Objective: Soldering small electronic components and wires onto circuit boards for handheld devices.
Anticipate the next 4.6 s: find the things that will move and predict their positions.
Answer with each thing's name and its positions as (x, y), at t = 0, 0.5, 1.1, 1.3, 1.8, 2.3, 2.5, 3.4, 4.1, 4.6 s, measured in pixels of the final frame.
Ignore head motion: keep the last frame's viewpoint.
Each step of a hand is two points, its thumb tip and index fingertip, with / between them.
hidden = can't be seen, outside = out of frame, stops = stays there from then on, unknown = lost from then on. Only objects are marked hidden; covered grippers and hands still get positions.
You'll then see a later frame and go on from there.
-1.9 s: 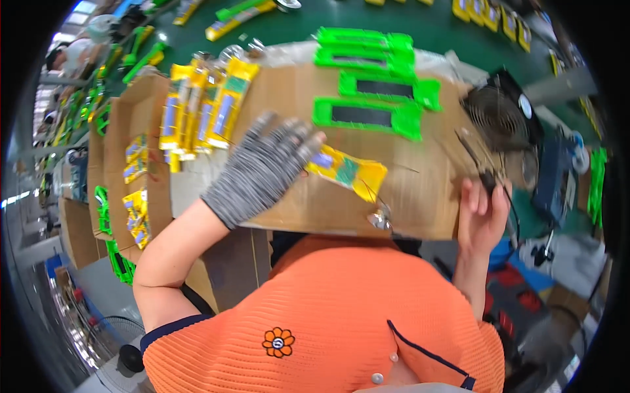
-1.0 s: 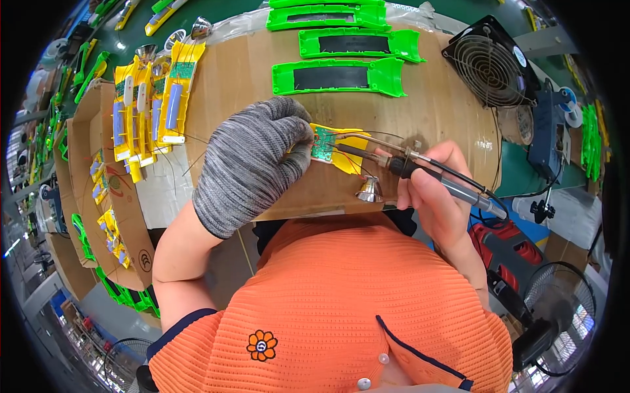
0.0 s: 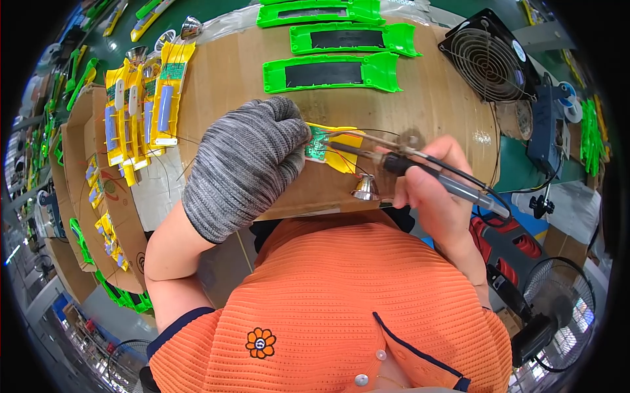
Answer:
soldering iron: (401, 165) (463, 147) (479, 138) (475, 124) (434, 127) (415, 133) (411, 131) (447, 133) (452, 144) (465, 137)
green flashlight half with solar panel: (330, 74) (330, 74) (330, 74) (330, 74) (372, 120) (371, 120) (372, 120) (381, 123) (387, 122) (389, 111)
left hand: (292, 145)/(299, 136) (292, 145)/(299, 134) (365, 136)/(378, 121) (369, 132)/(382, 124) (316, 103)/(321, 97) (323, 109)/(327, 103) (322, 108)/(327, 101) (320, 107)/(328, 101) (326, 124)/(333, 113) (372, 138)/(384, 127)
right hand: (410, 170)/(422, 163) (479, 153)/(478, 149) (491, 146)/(491, 144) (487, 132)/(491, 125) (447, 127)/(451, 123) (427, 133)/(434, 132) (423, 131)/(430, 131) (464, 135)/(459, 127) (469, 146)/(464, 141) (480, 144)/(475, 142)

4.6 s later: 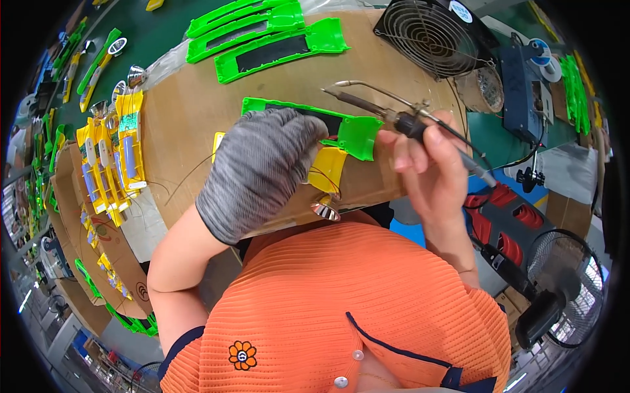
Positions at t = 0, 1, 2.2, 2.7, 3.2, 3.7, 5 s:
soldering iron: (411, 127) (400, 133) (421, 138) (385, 95) (418, 117) (422, 116) (365, 175)
yellow flashlight half with circuit board: (317, 167) (317, 167) (317, 167) (288, 145) (252, 144) (252, 144) (267, 146)
green flashlight half with solar panel: (317, 120) (324, 126) (331, 129) (293, 104) (272, 102) stops
left hand: (309, 150)/(318, 136) (311, 138)/(312, 125) (313, 140)/(312, 133) (278, 113)/(274, 107) (316, 214)/(330, 195) (325, 205)/(331, 184) (253, 157)/(255, 143)
right hand: (430, 131)/(426, 129) (412, 134)/(420, 129) (440, 141)/(437, 145) (410, 101)/(407, 106) (440, 122)/(436, 129) (440, 120)/(435, 123) (379, 179)/(387, 167)

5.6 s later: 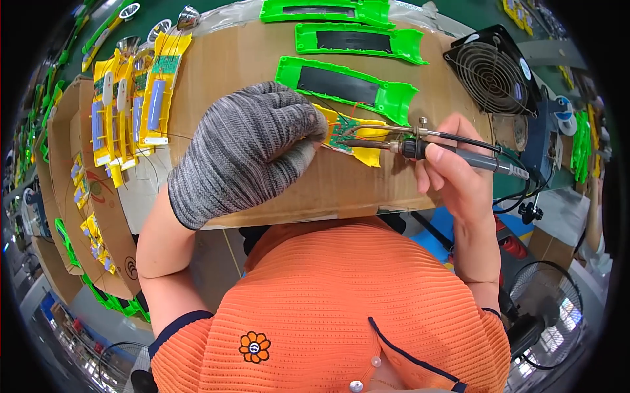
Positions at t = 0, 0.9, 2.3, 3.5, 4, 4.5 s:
soldering iron: (416, 149) (429, 144) (406, 178) (471, 157) (472, 153) (469, 150)
yellow flashlight half with circuit board: (335, 131) (337, 132) (336, 132) (326, 152) outside outside
green flashlight half with solar panel: (345, 87) (345, 87) (345, 87) (341, 127) outside outside
left hand: (302, 141)/(313, 127) (308, 142)/(318, 130) (315, 138)/(325, 125) (292, 156)/(326, 107) outside unknown
right hand: (432, 144)/(437, 140) (448, 147)/(450, 136) (417, 187)/(430, 179) (478, 166)/(481, 166) (481, 161)/(481, 166) (477, 157)/(479, 163)

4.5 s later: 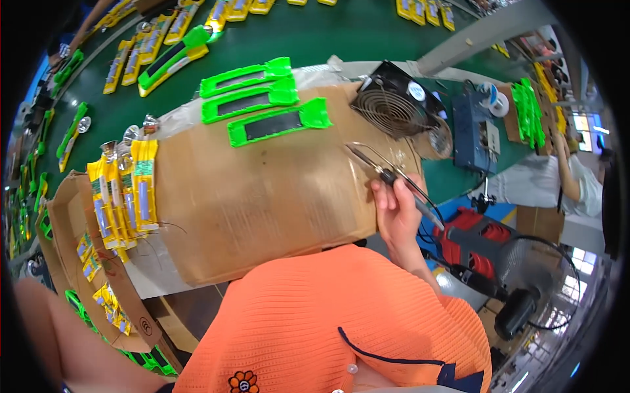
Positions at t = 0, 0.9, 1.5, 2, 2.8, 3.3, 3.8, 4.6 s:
soldering iron: (390, 178) (385, 178) (392, 177) (393, 176) (391, 159) (388, 183) (339, 217) (325, 215)
green flashlight half with solar panel: (249, 102) (249, 102) (282, 106) (249, 145) stops
green flashlight half with solar panel: (246, 79) (246, 79) (280, 79) (249, 117) stops
yellow flashlight half with circuit board: hidden hidden hidden hidden (131, 98) (247, 225) (256, 226) (258, 220)
right hand: (398, 182)/(402, 185) (394, 181)/(399, 184) (401, 182)/(405, 187) (405, 180)/(406, 186) (402, 166)/(401, 164) (402, 190)/(402, 180) (349, 221)/(355, 205) (336, 217)/(343, 209)

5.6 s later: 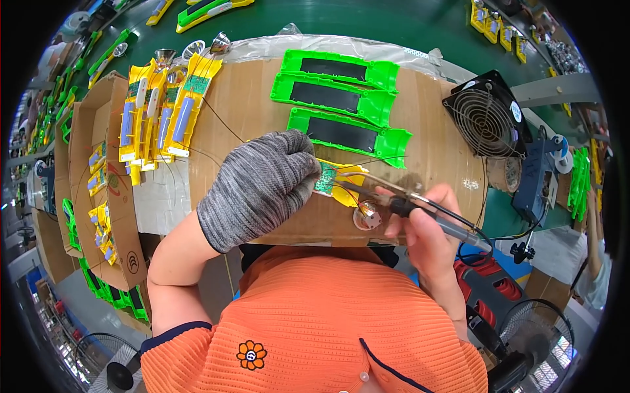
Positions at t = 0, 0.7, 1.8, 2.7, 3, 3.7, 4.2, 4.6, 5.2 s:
soldering iron: (404, 207) (467, 201) (428, 151) (414, 148) (418, 170) (404, 173) (415, 170) (438, 173) (444, 181)
green flashlight half with solar panel: (348, 136) (348, 136) (348, 136) (349, 138) (369, 161) (368, 162) (370, 162) (375, 162) (376, 161)
left hand: (306, 179)/(312, 172) (356, 166)/(357, 147) (319, 169)/(329, 159) (297, 134)/(302, 125) (331, 145)/(334, 137) (325, 148)/(331, 142) (324, 148)/(332, 141) (327, 147)/(332, 140) (321, 189)/(337, 180)
right hand: (415, 211)/(423, 206) (482, 208)/(480, 206) (437, 159)/(441, 155) (425, 156)/(431, 150) (432, 171)/(436, 167) (413, 173)/(422, 171) (428, 170)/(432, 166) (451, 179)/(453, 171) (456, 184)/(458, 179)

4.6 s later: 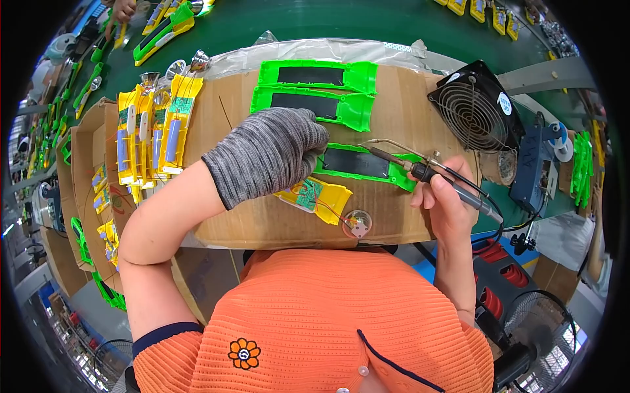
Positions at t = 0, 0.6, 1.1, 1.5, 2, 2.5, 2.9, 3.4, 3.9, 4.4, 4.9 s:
soldering iron: (423, 173) (430, 180) (434, 193) (425, 193) (417, 195) (418, 196) (431, 191) (420, 151) (426, 199) (398, 210) (388, 211)
green flashlight half with solar panel: (360, 164) (361, 164) (358, 163) (355, 167) (355, 167) (356, 167) (361, 170) (346, 138) (328, 136) stops
yellow flashlight half with circuit board: (302, 194) (302, 194) (302, 194) (302, 194) (302, 194) (302, 194) (302, 194) (338, 174) (300, 172) (318, 174) (320, 173)
left hand: (310, 155)/(315, 147) (304, 198)/(319, 188) (345, 175)/(349, 164) (346, 173)/(341, 165) (344, 173)/(340, 167) (343, 174)/(339, 170) (345, 174)/(341, 169) (334, 145)/(328, 140) (247, 132)/(235, 130) (300, 187)/(304, 177) (298, 185)/(305, 175)
right hand: (437, 178)/(439, 169) (442, 184)/(445, 178) (448, 199)/(446, 192) (436, 196)/(441, 190) (425, 199)/(435, 193) (428, 200)/(436, 195) (444, 198)/(442, 197) (433, 158)/(434, 156) (436, 206)/(441, 197) (409, 218)/(419, 209) (394, 218)/(407, 209)

